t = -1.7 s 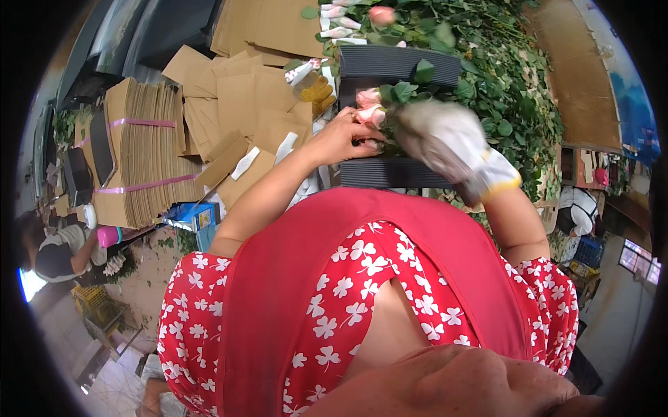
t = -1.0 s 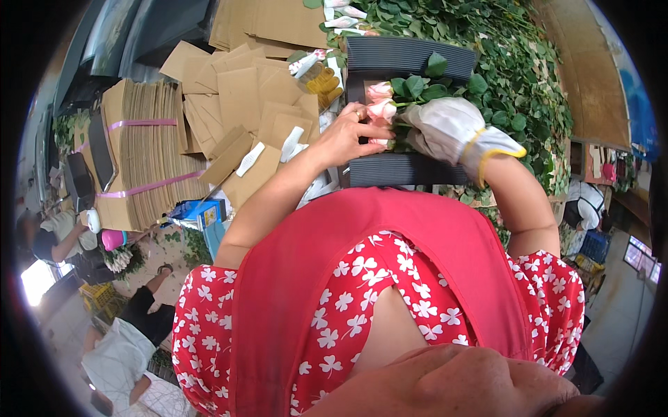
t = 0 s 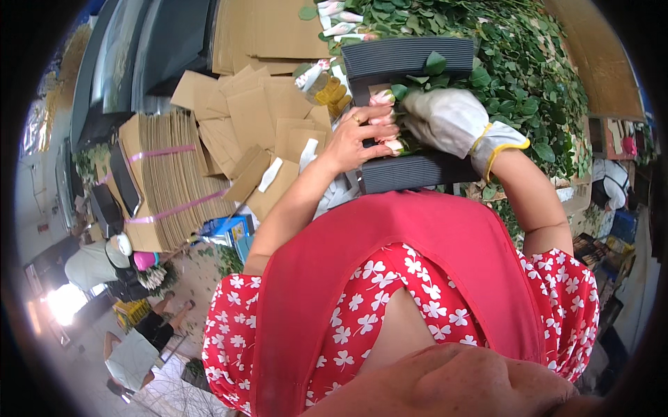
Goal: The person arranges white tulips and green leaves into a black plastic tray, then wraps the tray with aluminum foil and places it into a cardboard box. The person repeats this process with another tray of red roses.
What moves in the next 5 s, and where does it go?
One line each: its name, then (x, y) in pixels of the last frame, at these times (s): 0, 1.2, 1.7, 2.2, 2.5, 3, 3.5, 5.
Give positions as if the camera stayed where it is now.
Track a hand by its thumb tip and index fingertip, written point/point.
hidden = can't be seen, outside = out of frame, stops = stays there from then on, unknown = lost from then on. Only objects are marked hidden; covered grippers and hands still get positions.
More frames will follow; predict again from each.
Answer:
left hand: (390, 150)/(396, 133) (367, 117)/(367, 94) (376, 120)/(373, 90) (382, 130)/(386, 104) (390, 126)/(390, 98) (389, 123)/(391, 98) (387, 127)/(389, 103) (366, 119)/(363, 99)
right hand: (419, 113)/(415, 104) (494, 101)/(491, 93) (500, 117)/(495, 104) (498, 60)/(500, 41) (490, 19)/(485, 11) (484, 94)/(486, 90) (492, 108)/(489, 102) (410, 124)/(409, 115)

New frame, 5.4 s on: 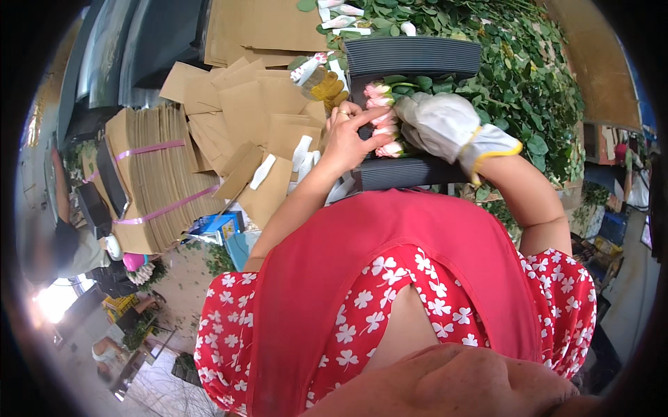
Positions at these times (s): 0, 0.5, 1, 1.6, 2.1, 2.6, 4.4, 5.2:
small brown cardboard piece: (239, 172) (239, 172) (239, 172) (227, 206) (456, 115) (409, 110) hidden hidden
left hand: (387, 141)/(382, 111) (389, 138)/(388, 109) (403, 135)/(397, 115) (401, 126)/(391, 103) (397, 127)/(392, 95) (389, 132)/(385, 106) (351, 120)/(381, 105) (393, 139)/(405, 107)
right hand: (412, 126)/(412, 114) (391, 152)/(411, 145) (279, 138)/(266, 130) (223, 193)/(203, 191) (430, 96)/(431, 87) (425, 92)/(441, 86) (386, 185)/(380, 165) (458, 124)/(447, 99)

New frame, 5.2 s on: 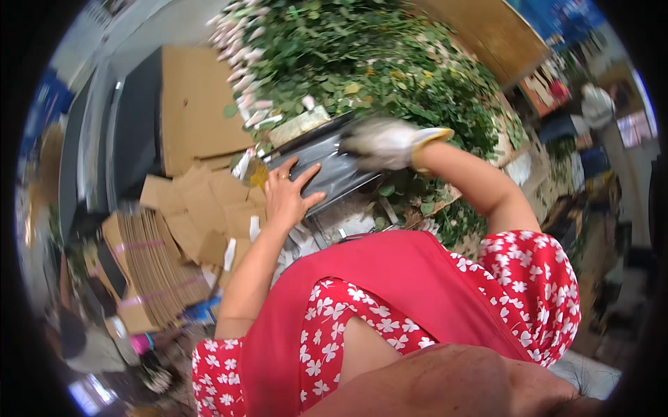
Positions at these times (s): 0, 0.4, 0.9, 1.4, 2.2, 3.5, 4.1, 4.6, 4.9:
rose bouquet in black corrugated wrap: (326, 167) (325, 159) (303, 195) (303, 195) (295, 193) (298, 191) stops
small brown cardboard piece: hidden hidden (227, 306) (227, 306) (227, 306) (214, 285) (188, 274) stops
left hand: (320, 196)/(317, 167) (305, 179)/(300, 178) (270, 290)/(246, 303) (275, 271)/(248, 277) (271, 311)/(258, 310) (227, 280)/(217, 291) (195, 260)/(179, 263) (299, 262)/(279, 251) (303, 259)/(296, 242)
right hand: (363, 160)/(347, 144) (306, 196)/(285, 160) (296, 170)/(287, 157) (297, 167)/(290, 155) (300, 165)/(291, 151) (299, 167)/(293, 154) stops

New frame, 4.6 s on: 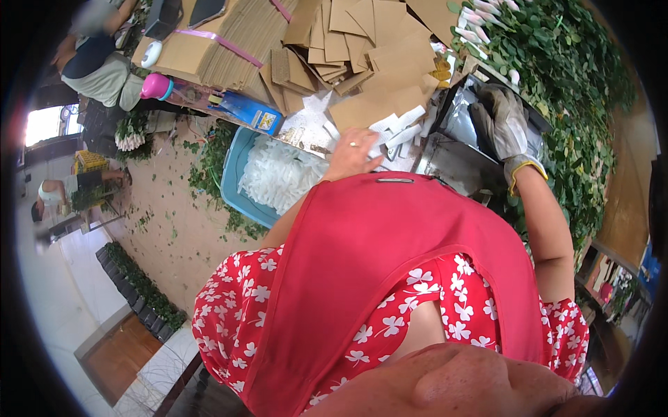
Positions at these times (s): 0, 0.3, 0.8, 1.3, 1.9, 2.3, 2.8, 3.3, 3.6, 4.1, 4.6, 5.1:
rose bouquet in black corrugated wrap: (488, 120) (488, 123) (488, 123) (492, 122) (493, 128) (494, 133) (487, 126) (486, 125) (485, 122) (489, 131) (494, 129) (505, 130)
small brown cardboard piece: (360, 112) (360, 112) (325, 113) (334, 108) stops
gray stapler: hidden hidden hidden hidden (360, 117) (438, 112) (387, 141) (419, 143) (416, 131) (430, 102) (443, 72) (500, 100)
left hand: (379, 161)/(377, 135) (379, 162)/(391, 144) (363, 151)/(346, 126) (383, 149)/(366, 117) (354, 146)/(369, 121) (415, 130)/(437, 103) (371, 164)/(375, 130) (394, 140)/(413, 126) (402, 123)/(419, 116) (430, 72)/(433, 70) (461, 100)/(460, 91) (507, 135)/(504, 115)
right hand: (480, 105)/(486, 91) (477, 105)/(485, 89) (479, 104)/(485, 88) (475, 107)/(481, 92) (477, 111)/(485, 97) (481, 113)/(483, 97) (495, 106)/(487, 91) (503, 105)/(491, 92) (496, 106)/(489, 93) (492, 112)/(485, 101) (488, 107)/(485, 93) (509, 140)/(531, 102)

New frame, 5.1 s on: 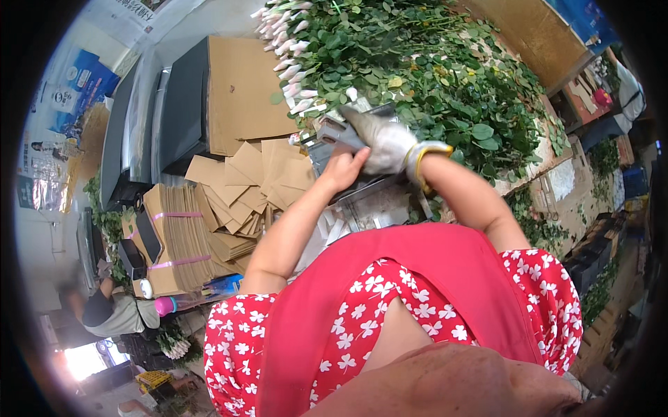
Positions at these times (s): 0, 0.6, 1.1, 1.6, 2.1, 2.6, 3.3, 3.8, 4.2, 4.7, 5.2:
rose bouquet in black corrugated wrap: (357, 156) (362, 159) (357, 162) (357, 162) (357, 162) (357, 162) (357, 162) (357, 162) (349, 174) (353, 165) (353, 165)
small brown cardboard piece: (272, 245) (272, 245) (272, 245) (270, 271) (263, 270) (266, 264) (270, 258) stops
gray stapler: (342, 137) (416, 140) (435, 115) (317, 225) hidden hidden (298, 240) stops
left hand: (370, 151)/(362, 136) (382, 171)/(380, 141) (315, 197)/(303, 185) (298, 294)/(288, 286) (282, 276)/(270, 270) (281, 299)/(274, 296) (259, 285)/(262, 280) (392, 84)/(386, 81) (381, 128)/(385, 119) (319, 255)/(321, 252) (267, 272)/(264, 266)
right hand: (367, 159)/(352, 116) (438, 148)/(425, 132) (447, 122)/(433, 103) (329, 239)/(331, 233) (295, 279)/(284, 277) (238, 284)/(237, 271) (301, 275)/(308, 272) (418, 177)/(417, 190) (407, 179)/(410, 197) (414, 188)/(414, 174) (235, 276)/(236, 262)

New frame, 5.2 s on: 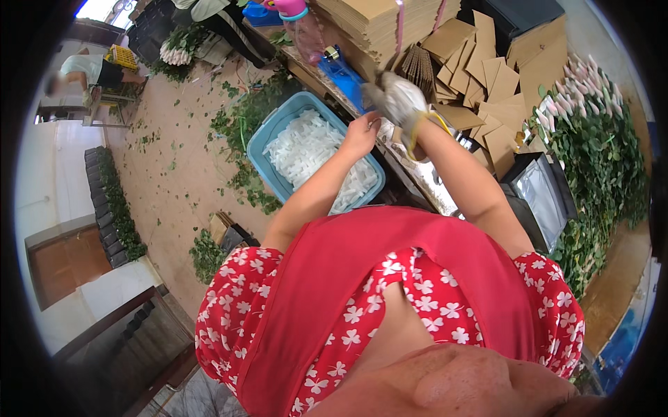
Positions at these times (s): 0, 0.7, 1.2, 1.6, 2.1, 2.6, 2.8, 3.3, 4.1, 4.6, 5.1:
rose bouquet in black corrugated wrap: (538, 198) (538, 198) (538, 198) (538, 202) (545, 203) (598, 280) (592, 317) (524, 412) outside (247, 351) (280, 368)
left hand: (379, 121)/(380, 114) (451, 116)/(460, 109) (566, 188)/(569, 186) (535, 158)/(535, 127) (502, 138)/(494, 135) (590, 231)/(588, 250) (586, 274)/(590, 273) (536, 379)/(548, 386) outside (286, 371)/(269, 379) (333, 349)/(332, 350)
right hand: (370, 87)/(381, 81) (486, 189)/(480, 191) (557, 213)/(548, 224) (549, 230)/(553, 235) (526, 202)/(529, 198) (625, 271)/(626, 252) (621, 315)/(626, 295) (553, 374)/(567, 364) outside (234, 353)/(234, 349) (291, 364)/(290, 361)

